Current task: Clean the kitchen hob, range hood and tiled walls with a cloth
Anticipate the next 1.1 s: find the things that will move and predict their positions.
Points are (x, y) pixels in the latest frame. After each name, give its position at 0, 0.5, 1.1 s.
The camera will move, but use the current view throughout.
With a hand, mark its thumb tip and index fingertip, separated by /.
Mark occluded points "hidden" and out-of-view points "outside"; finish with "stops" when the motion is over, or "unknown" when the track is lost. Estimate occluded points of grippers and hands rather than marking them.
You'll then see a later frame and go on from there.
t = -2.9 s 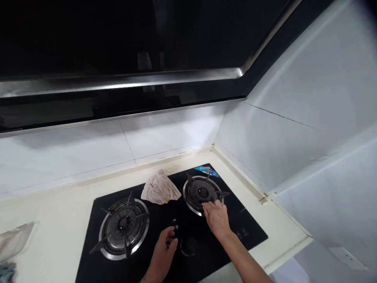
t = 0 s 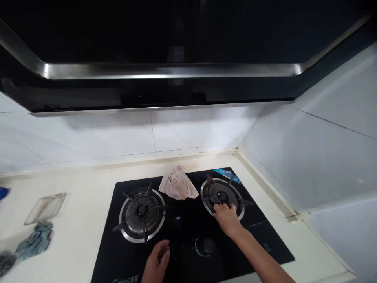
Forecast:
right hand: (216, 212)/(214, 209) (222, 212)/(223, 217) (222, 211)/(222, 216)

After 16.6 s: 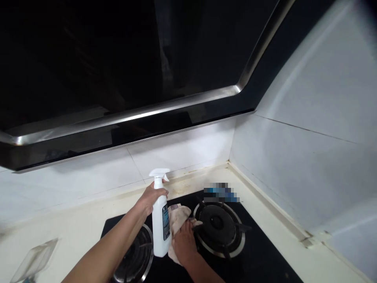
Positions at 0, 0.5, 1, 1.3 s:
white spray bottle: (161, 216) (169, 212) stops
left hand: (169, 193)/(166, 182) (175, 187)/(170, 181) stops

